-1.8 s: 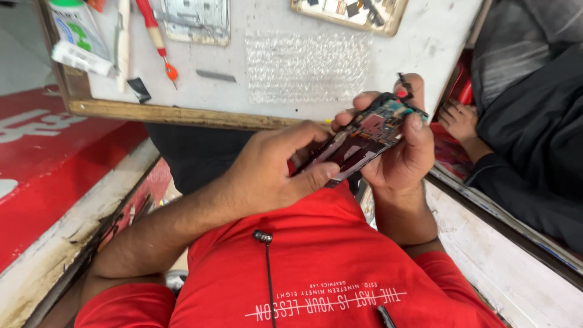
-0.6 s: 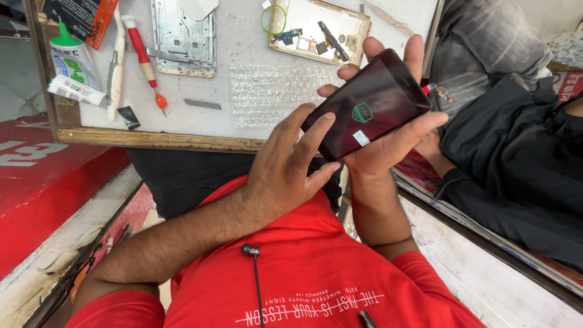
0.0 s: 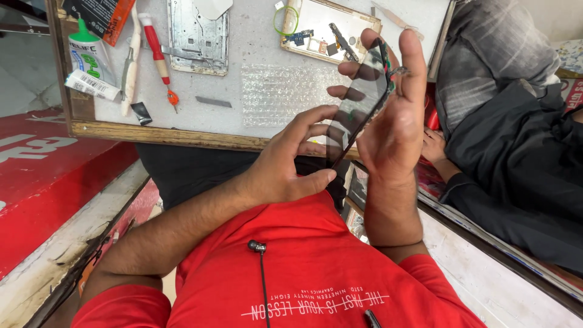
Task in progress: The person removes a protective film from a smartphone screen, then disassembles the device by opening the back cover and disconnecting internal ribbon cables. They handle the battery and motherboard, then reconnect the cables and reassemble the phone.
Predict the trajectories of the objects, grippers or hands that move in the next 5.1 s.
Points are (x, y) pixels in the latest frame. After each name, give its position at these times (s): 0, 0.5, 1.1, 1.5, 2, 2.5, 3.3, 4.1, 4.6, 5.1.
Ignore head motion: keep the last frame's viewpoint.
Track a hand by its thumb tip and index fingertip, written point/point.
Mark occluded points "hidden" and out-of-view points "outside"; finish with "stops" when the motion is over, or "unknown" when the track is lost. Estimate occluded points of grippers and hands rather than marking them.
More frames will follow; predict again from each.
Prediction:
opened smartphone with exposed circuit board: (360, 103) (359, 120) (356, 124) (353, 126) (348, 123) (345, 126) (339, 135) (321, 136) (324, 131) (327, 129)
left hand: (331, 176)/(334, 110) (311, 185)/(342, 134) (313, 129)/(312, 107) (332, 121)/(334, 85) (324, 113)/(324, 91) (319, 108)/(318, 97) (321, 125)/(321, 107) (298, 126)/(293, 119) (300, 121)/(295, 104) (300, 131)/(299, 108)
right hand: (402, 116)/(408, 36) (419, 103)/(401, 30) (414, 93)/(390, 54) (404, 101)/(388, 66) (391, 121)/(389, 82) (383, 128)/(384, 84) (391, 108)/(371, 75) (356, 127)/(342, 88) (369, 115)/(349, 81) (369, 119)/(353, 84)

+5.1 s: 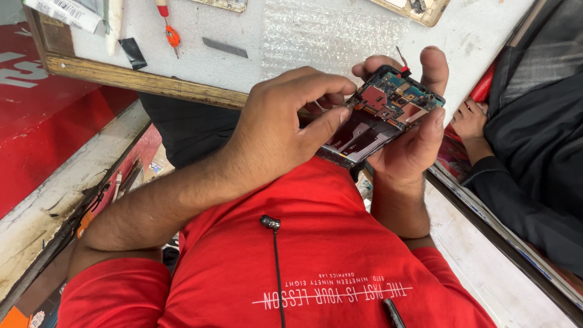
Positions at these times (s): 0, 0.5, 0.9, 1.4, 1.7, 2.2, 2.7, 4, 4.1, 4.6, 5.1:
opened smartphone with exposed circuit board: (380, 117) (378, 113) (376, 114) (376, 115) (374, 116) (367, 144) (365, 165) (381, 179) stops
left hand: (345, 114)/(350, 85) (346, 106)/(345, 88) (351, 107)/(349, 90) (344, 108)/(341, 101) (345, 108)/(341, 97) (365, 132)/(366, 85) (359, 178)/(372, 161) (370, 163)/(395, 158) (369, 164)/(400, 156) (371, 168)/(387, 160) (374, 166)/(376, 158)
right hand: (438, 114)/(426, 59) (435, 122)/(431, 60) (432, 124)/(434, 64) (426, 132)/(430, 71) (425, 132)/(429, 68) (439, 117)/(397, 77) (404, 148)/(375, 100) (392, 168)/(385, 158) (391, 170)/(385, 160) (390, 167)/(385, 155) (385, 165)/(383, 154)

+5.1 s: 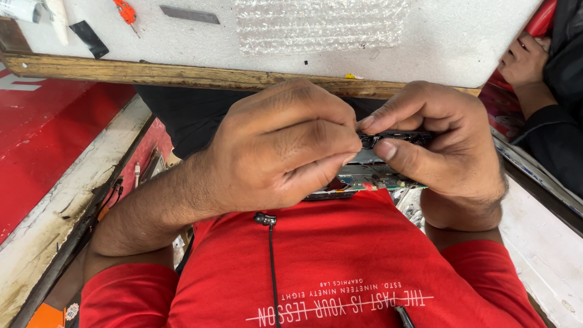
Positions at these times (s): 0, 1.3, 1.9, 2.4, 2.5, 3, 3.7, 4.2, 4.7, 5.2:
opened smartphone with exposed circuit board: (369, 166) (365, 163) (361, 161) stops
left hand: (358, 151)/(353, 142) (352, 158)/(371, 120) (348, 140)/(353, 115) (348, 146)/(351, 126) (354, 143)/(354, 125) (348, 146)/(347, 132) (355, 152)/(366, 119) (343, 141)/(355, 111) (340, 138)/(355, 116) (348, 141)/(357, 111)
right hand: (381, 145)/(378, 132) (380, 148)/(363, 96) (376, 151)/(357, 86) (376, 145)/(349, 83) (373, 145)/(349, 83) (366, 147)/(350, 88) (372, 147)/(353, 83) (398, 145)/(362, 85) (375, 153)/(369, 102) (371, 142)/(363, 90)

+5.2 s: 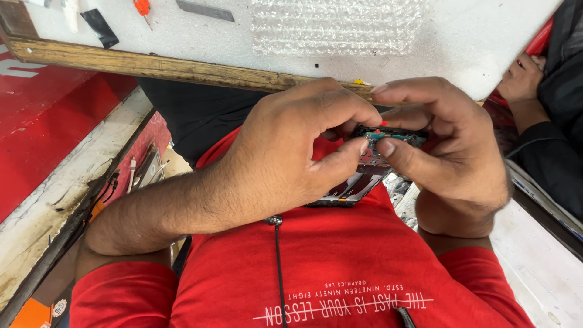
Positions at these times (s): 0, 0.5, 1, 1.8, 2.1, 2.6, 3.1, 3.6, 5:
left hand: (361, 144)/(373, 115) (363, 146)/(370, 120) (372, 154)/(381, 124) (367, 151)/(369, 122) (359, 146)/(370, 111) (357, 145)/(374, 100) (365, 144)/(379, 101) (340, 140)/(348, 124) (353, 143)/(370, 110)
right hand: (382, 146)/(377, 95) (391, 161)/(382, 105) (382, 156)/(407, 119) (387, 152)/(403, 114) (417, 141)/(392, 89) (397, 148)/(383, 84) (381, 149)/(397, 95) (385, 144)/(403, 99) (384, 157)/(403, 114)

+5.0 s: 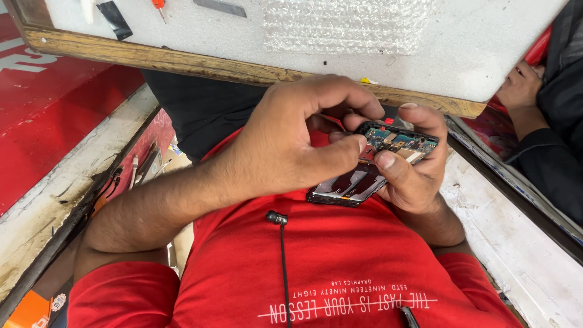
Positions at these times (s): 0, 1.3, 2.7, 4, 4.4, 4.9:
opened smartphone with exposed circuit board: (371, 163) (369, 165) (396, 141) (369, 164) (363, 169) (362, 164)
left hand: (357, 142)/(374, 111) (351, 146)/(369, 121) (385, 120)/(391, 60) (354, 134)/(362, 114) (346, 142)/(361, 119) (353, 140)/(347, 118)
right hand: (385, 157)/(405, 116) (385, 156)/(405, 116) (385, 133)/(423, 97) (392, 148)/(416, 95) (390, 154)/(411, 100) (386, 146)/(406, 97)

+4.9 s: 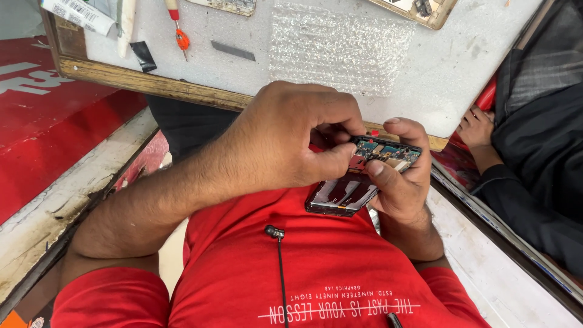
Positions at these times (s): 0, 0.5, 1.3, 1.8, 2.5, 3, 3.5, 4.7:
opened smartphone with exposed circuit board: (360, 176) (365, 169) (370, 155) (380, 148) (398, 132) (409, 109) (410, 118) (418, 104)
left hand: (356, 154)/(351, 136) (355, 143)/(356, 126) (379, 126)/(384, 106) (380, 119)/(384, 85) (387, 141)/(392, 84) (386, 156)/(418, 88) (320, 77)/(306, 3) outside
right hand: (377, 163)/(391, 124) (375, 156)/(391, 121) (380, 141)/(406, 103) (406, 131)/(434, 85) (417, 123)/(454, 70) (454, 110)/(446, 50) (466, 117)/(451, 88) (484, 103)/(465, 73)

